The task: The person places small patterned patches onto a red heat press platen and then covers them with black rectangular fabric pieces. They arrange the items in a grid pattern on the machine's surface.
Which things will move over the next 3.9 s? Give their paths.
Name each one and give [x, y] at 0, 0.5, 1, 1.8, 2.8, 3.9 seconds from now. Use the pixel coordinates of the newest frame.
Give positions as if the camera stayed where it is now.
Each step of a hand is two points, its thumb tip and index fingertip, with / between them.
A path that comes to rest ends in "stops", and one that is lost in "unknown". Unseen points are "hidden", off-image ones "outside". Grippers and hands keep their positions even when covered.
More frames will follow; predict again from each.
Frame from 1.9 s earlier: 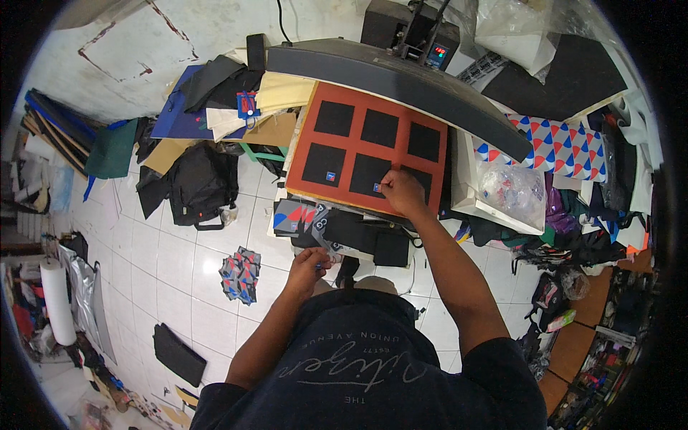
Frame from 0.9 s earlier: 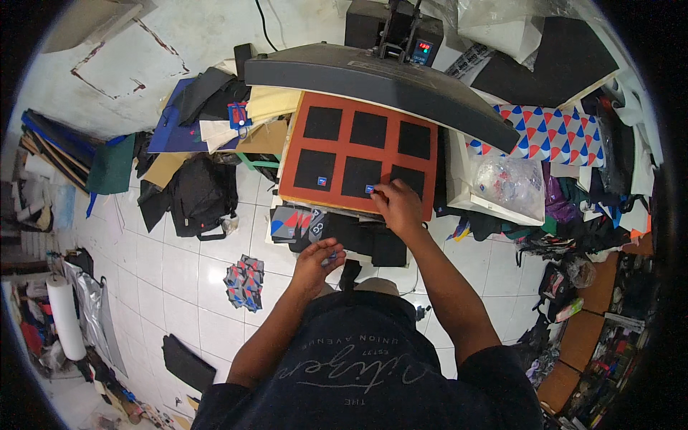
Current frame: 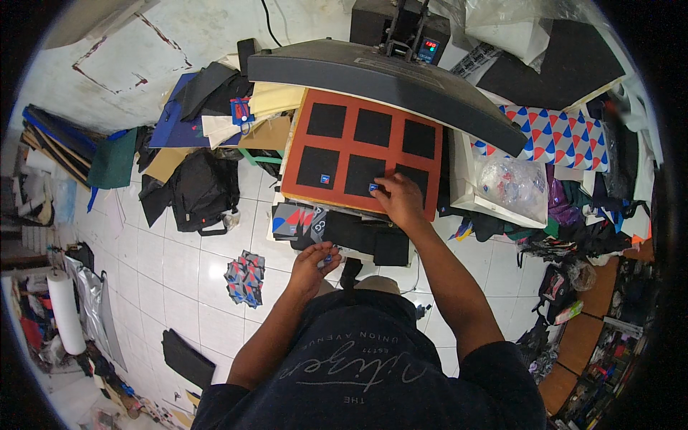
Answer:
small blue logo patch: hidden hidden [351, 236] [356, 227] [404, 203] [415, 198]
bunch of small patches: [326, 259] [343, 241] [340, 245] hidden hidden hidden
left hand: [325, 249]/[329, 245] [341, 237]/[340, 230] [344, 228]/[348, 224] [351, 232]/[350, 227] [349, 244]/[350, 238] [341, 249]/[342, 245]
right hand: [377, 191]/[382, 181] [365, 230]/[367, 219] [360, 236]/[359, 228] [363, 234]/[361, 234] [407, 208]/[409, 207] [419, 200]/[423, 198]

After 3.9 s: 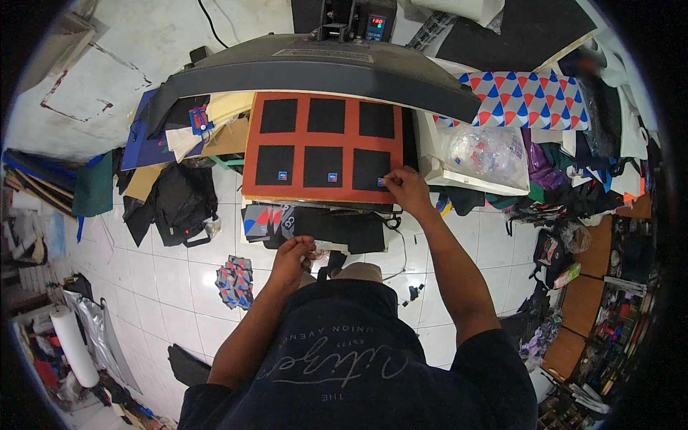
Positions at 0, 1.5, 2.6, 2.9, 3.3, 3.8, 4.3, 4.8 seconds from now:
right hand: [385, 183]/[389, 180] [396, 181]/[399, 177] [384, 187]/[386, 181] [384, 187]/[385, 182] [383, 187]/[386, 181] [401, 189]/[403, 183] [390, 189]/[388, 181] [390, 188]/[389, 180]

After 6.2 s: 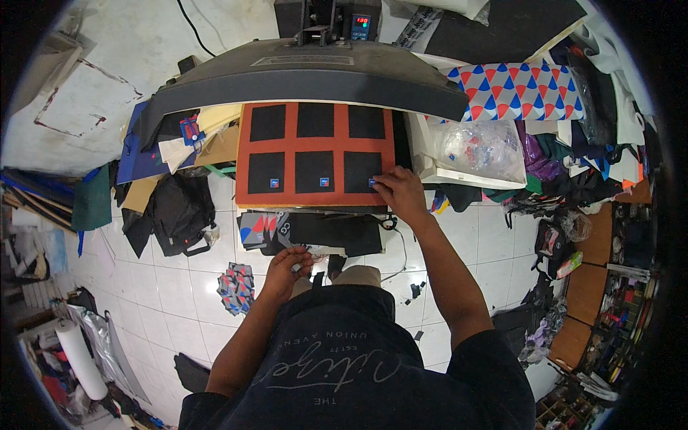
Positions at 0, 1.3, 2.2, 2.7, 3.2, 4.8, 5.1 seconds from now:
small blue logo patch: hidden hidden [285, 222] [285, 147] [289, 131] stops
bunch of small patches: [297, 267] [302, 237] hidden hidden [217, 267] [224, 268] [223, 268]
left hand: [300, 257]/[303, 250] [311, 233]/[313, 218] [281, 228]/[283, 224] [242, 233]/[247, 229] [217, 258]/[222, 254] [222, 257]/[229, 255] [222, 258]/[229, 255]
right hand: [379, 188]/[379, 179] [318, 229]/[315, 219] [290, 220]/[294, 216] [288, 145]/[294, 147] [291, 129]/[299, 129] stops

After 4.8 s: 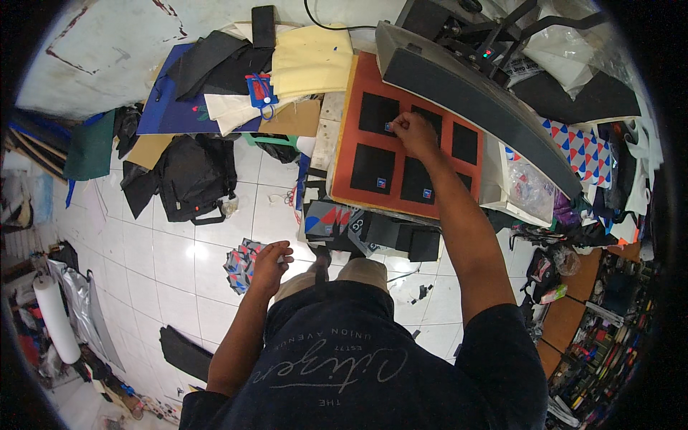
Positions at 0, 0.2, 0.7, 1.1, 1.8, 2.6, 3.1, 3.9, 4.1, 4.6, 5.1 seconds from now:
small blue logo patch: hidden hidden hidden hidden hidden hidden hidden hidden [360, 236] [383, 235] [406, 234]
bunch of small patches: [282, 259] [281, 258] [281, 260] [283, 257] hidden hidden hidden [334, 232] [352, 245] [378, 253] [389, 258]
left hand: [283, 247]/[288, 244] [283, 248]/[287, 243] [283, 248]/[286, 245] [285, 246]/[290, 243] [286, 250]/[289, 245] [284, 247]/[288, 246] [290, 254]/[292, 245] [331, 222]/[341, 212] [351, 232]/[358, 217] [381, 235]/[384, 226] [396, 237]/[397, 233]
right hand: [390, 127]/[398, 126] [391, 126]/[399, 126] [395, 121]/[400, 120] [404, 126]/[409, 123] [392, 131]/[394, 124] [392, 131]/[394, 123] [408, 132]/[411, 125] [368, 233]/[363, 220] [377, 242]/[371, 230] [410, 241]/[407, 234] [418, 244]/[418, 238]

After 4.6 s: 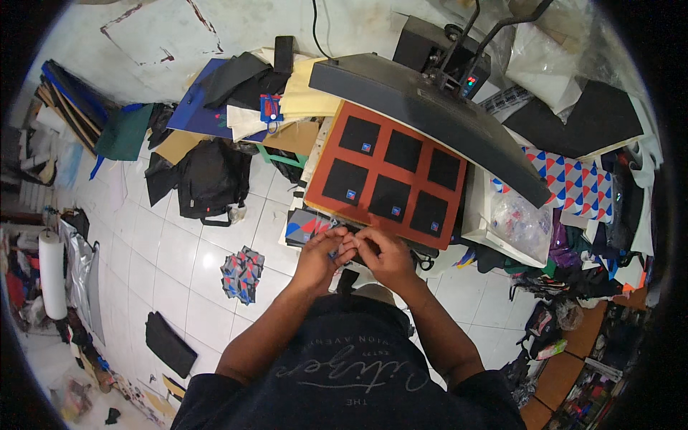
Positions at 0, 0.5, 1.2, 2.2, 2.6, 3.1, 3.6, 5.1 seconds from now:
small blue logo patch: [338, 236] [359, 237] [355, 244] [354, 233] [411, 166] stops
left hand: [338, 237]/[344, 230] [349, 239]/[352, 237] [348, 242]/[352, 238] [345, 237]/[349, 233] [326, 252]/[329, 248] [309, 259]/[312, 257] stops
right hand: [361, 244]/[359, 238] [369, 248]/[368, 241] [360, 247]/[358, 236] [364, 237]/[365, 236] [416, 165]/[417, 168] stops

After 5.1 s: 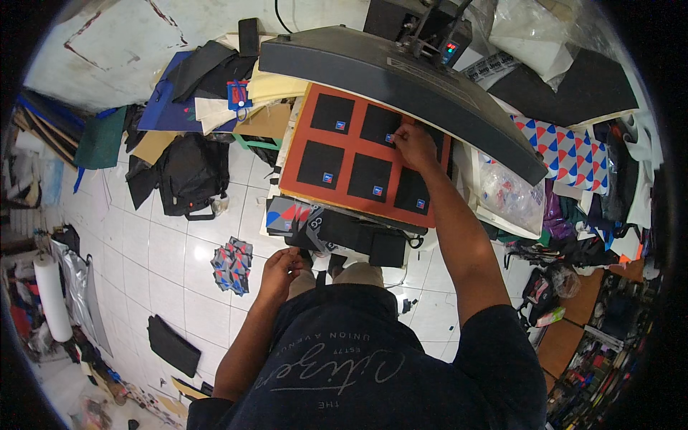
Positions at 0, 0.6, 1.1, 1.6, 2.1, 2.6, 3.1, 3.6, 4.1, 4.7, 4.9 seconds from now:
bunch of small patches: hidden [299, 260] [297, 266] [296, 268] [304, 256] [311, 250] [322, 245] [321, 247] hidden hidden hidden
left hand: [294, 255]/[298, 250] [300, 246]/[307, 241] [298, 254]/[303, 250] [297, 256]/[301, 251] [303, 245]/[312, 239] [312, 247]/[316, 235] [320, 229]/[335, 223] [322, 230]/[334, 226] [320, 237]/[324, 230] [329, 251]/[328, 251] [321, 249]/[321, 248]
right hand: [394, 137]/[399, 137] [408, 147]/[414, 145] [391, 143]/[396, 137] [396, 141]/[401, 134] [405, 163]/[408, 158] [383, 188]/[385, 183] [350, 239]/[346, 226] [348, 239]/[349, 232] [347, 245]/[344, 234] [338, 251]/[335, 244] [336, 251]/[337, 246]

